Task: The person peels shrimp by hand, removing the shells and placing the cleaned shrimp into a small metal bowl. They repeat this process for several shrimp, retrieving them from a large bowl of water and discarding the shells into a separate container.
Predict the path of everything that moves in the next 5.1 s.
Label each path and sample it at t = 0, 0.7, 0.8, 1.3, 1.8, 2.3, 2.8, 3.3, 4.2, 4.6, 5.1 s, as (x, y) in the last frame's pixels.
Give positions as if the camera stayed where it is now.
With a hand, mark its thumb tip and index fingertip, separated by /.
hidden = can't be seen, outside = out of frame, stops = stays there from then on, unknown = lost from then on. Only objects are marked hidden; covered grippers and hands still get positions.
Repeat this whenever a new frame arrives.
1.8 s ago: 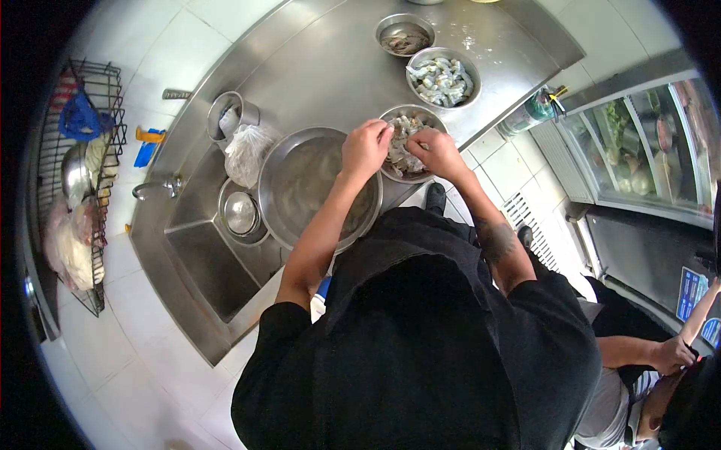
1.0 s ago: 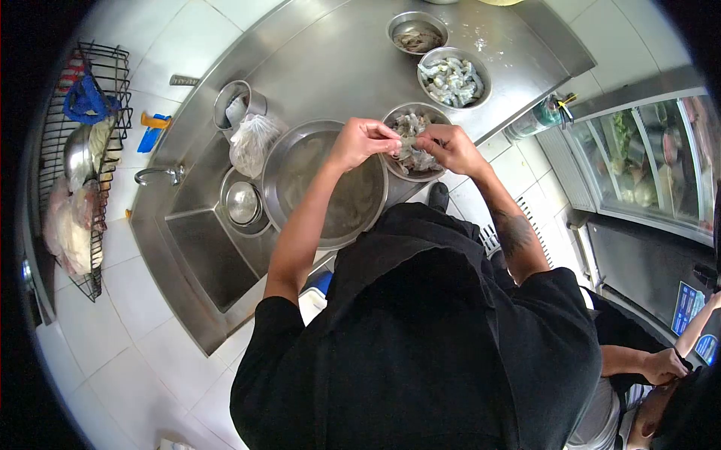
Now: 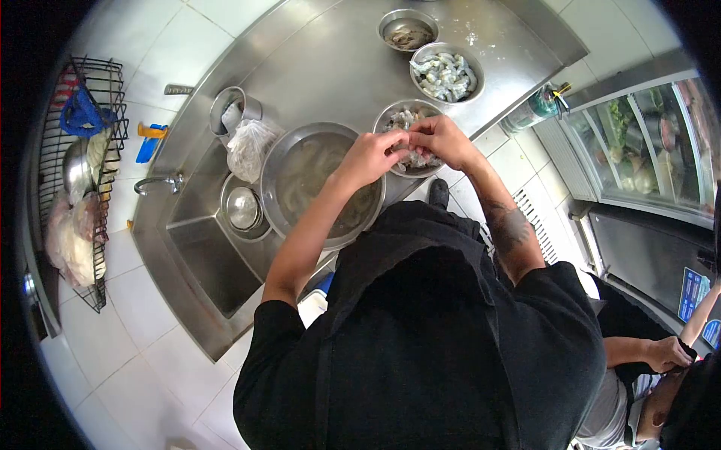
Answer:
raw grey shrimp: (408, 139) (419, 141) (420, 142) (417, 134) (412, 130) (412, 122) hidden hidden hidden hidden hidden
raw grey shrimp: hidden hidden hidden hidden hidden hidden hidden (318, 155) (404, 123) (404, 125) (395, 130)
left hand: (406, 151)/(404, 139) (398, 145)/(393, 147) (398, 143)/(394, 144) (415, 138)/(414, 129) (408, 132)/(409, 129) (413, 145)/(410, 141) (324, 165)/(318, 160) (319, 155)/(324, 153) (405, 122)/(403, 118) (404, 121)/(396, 118) (390, 131)/(394, 120)
right hand: (408, 135)/(407, 140) (424, 137)/(424, 140) (425, 141)/(424, 143) (424, 135)/(421, 131) (416, 131)/(413, 127) (423, 117)/(417, 112) (434, 115)/(433, 107) (357, 152)/(354, 142) (406, 129)/(409, 127) (404, 132)/(407, 135) (406, 137)/(406, 133)

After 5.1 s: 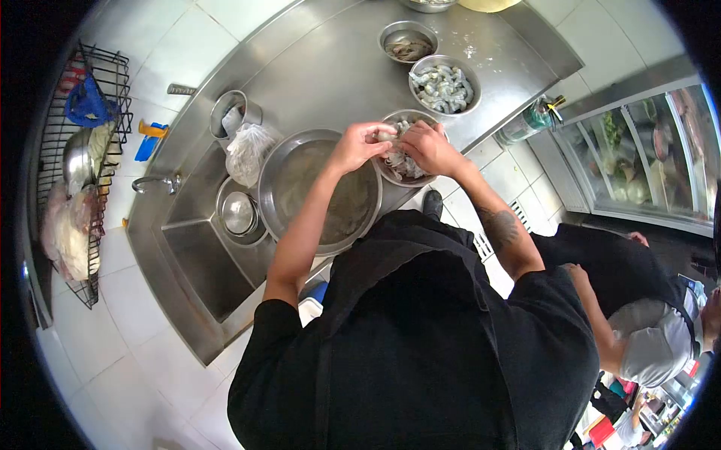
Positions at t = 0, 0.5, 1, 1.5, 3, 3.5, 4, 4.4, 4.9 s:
raw grey shrimp: (393, 138) (402, 150) (417, 148) (397, 144) (421, 146) (409, 146) hidden hidden hidden
left hand: (389, 139)/(393, 129) (387, 148)/(389, 145) (399, 145)/(400, 144) (397, 151)/(392, 149) (391, 143)/(384, 142) (403, 153)/(404, 148) (310, 177)/(303, 169) (300, 190)/(297, 184) (308, 199)/(307, 197)
right hand: (404, 146)/(404, 142) (415, 149)/(419, 150) (432, 138)/(430, 148) (400, 145)/(403, 154) (427, 153)/(430, 154) (411, 150)/(410, 145) (439, 114)/(441, 110) (363, 164)/(363, 158) (360, 182)/(361, 179)

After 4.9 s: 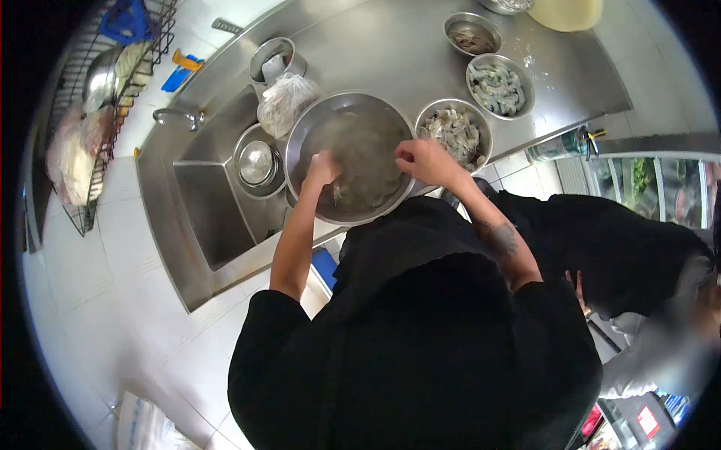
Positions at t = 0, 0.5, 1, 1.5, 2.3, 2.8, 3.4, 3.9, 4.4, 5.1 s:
raw grey shrimp: (336, 187) (399, 109) (451, 115) (444, 120) (443, 136) (442, 131) (454, 137) (460, 132) (454, 139) hidden
left hand: (337, 164)/(336, 161) (383, 101)/(381, 102) (443, 118)/(447, 109) (445, 119)/(443, 113) (426, 127)/(427, 126) (442, 131)/(437, 127) (450, 148)/(443, 141) (454, 141)/(450, 135) (446, 148)/(435, 142) (383, 98)/(381, 85)
right hand: (402, 159)/(402, 156) (406, 119)/(409, 109) (451, 120)/(452, 121) (449, 131)/(447, 123) (459, 134)/(461, 146) (445, 124)/(442, 131) (457, 136)/(456, 138) (456, 131)/(455, 129) (455, 136)/(458, 140) (522, 98)/(521, 96)

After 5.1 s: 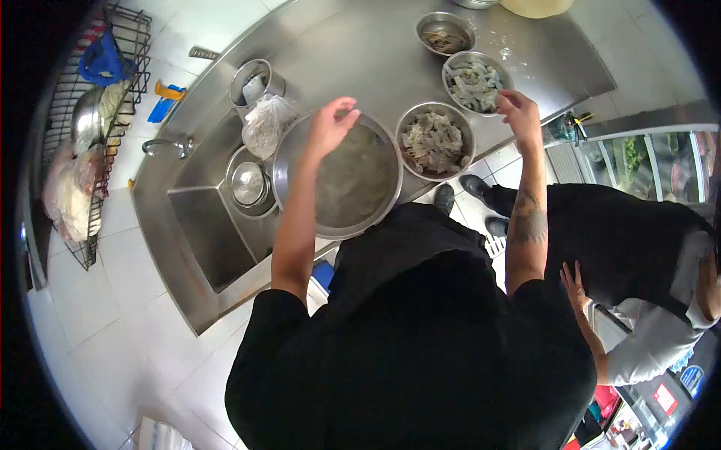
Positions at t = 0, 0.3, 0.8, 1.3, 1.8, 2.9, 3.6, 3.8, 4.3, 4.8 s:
raw grey shrimp: hidden hidden (342, 179) (345, 153) (383, 145) (412, 142) (430, 131) (430, 131) (435, 135) (443, 137)
left hand: (359, 111)/(356, 98) (337, 172)/(329, 165) (346, 175)/(347, 170) (349, 154)/(347, 146) (387, 143)/(384, 139) (406, 140)/(409, 135) (412, 127)/(413, 123) (412, 127)/(412, 123) (416, 131)/(415, 127) (422, 136)/(419, 132)
right hand: (498, 93)/(498, 91) (467, 130)/(464, 128) (381, 166)/(381, 158) (355, 170)/(354, 163) (391, 158)/(397, 156) (433, 153)/(424, 146) (445, 134)/(447, 142) (444, 132)/(446, 140) (451, 131)/(455, 143) (467, 140)/(473, 143)

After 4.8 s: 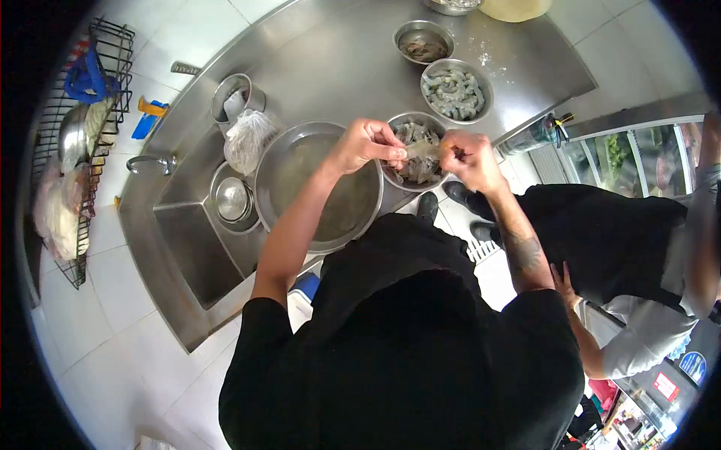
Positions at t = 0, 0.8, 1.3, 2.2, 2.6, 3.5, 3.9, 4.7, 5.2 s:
raw grey shrimp: (421, 148) (409, 165) (411, 166) (431, 167) (430, 142) (436, 131) hidden hidden hidden
left hand: (400, 149)/(397, 145) (405, 170)/(402, 159) (405, 175)/(398, 167) (408, 169)/(398, 162) (424, 151)/(419, 136) (430, 136)/(428, 132) (428, 135)/(412, 137) (321, 163)/(319, 154) (309, 164)/(310, 158)
right hand: (445, 151)/(451, 153) (409, 154)/(407, 159) (414, 159)/(414, 160) (447, 165)/(441, 161) (447, 152)/(443, 149) (437, 137)/(436, 133) (461, 120)/(461, 115) (344, 169)/(346, 166) (318, 172)/(322, 164)

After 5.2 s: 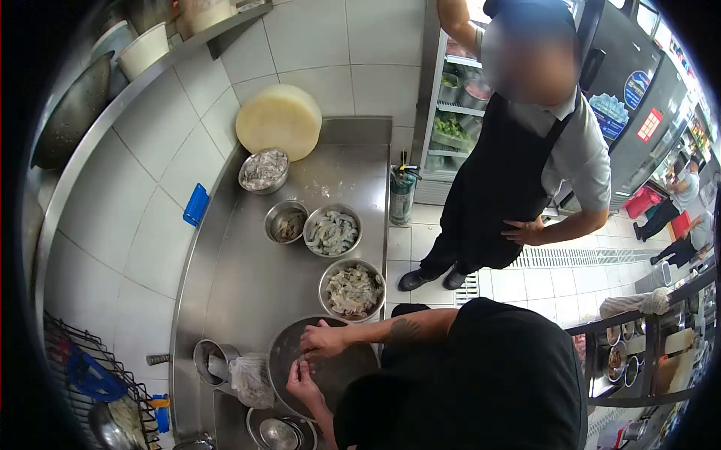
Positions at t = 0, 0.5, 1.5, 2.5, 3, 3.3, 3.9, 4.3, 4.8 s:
raw grey shrimp: (302, 359) (295, 350) (313, 314) (323, 309) (336, 308) (337, 305) (352, 296) (356, 302) (356, 305)
left hand: (303, 358)/(300, 355) (290, 356)/(292, 350) (312, 313)/(308, 311) (315, 315)/(308, 312) (331, 306)/(327, 306) (340, 307)/(337, 298) (353, 303)/(349, 295) (358, 308)/(351, 305) (343, 314)/(336, 316)
right hand: (312, 356)/(310, 350) (304, 347)/(304, 345) (333, 296)/(333, 291) (339, 303)/(343, 304) (334, 297)/(336, 300) (337, 296)/(341, 300) (346, 290)/(352, 292) (350, 298)/(354, 298) (353, 290)/(353, 292)

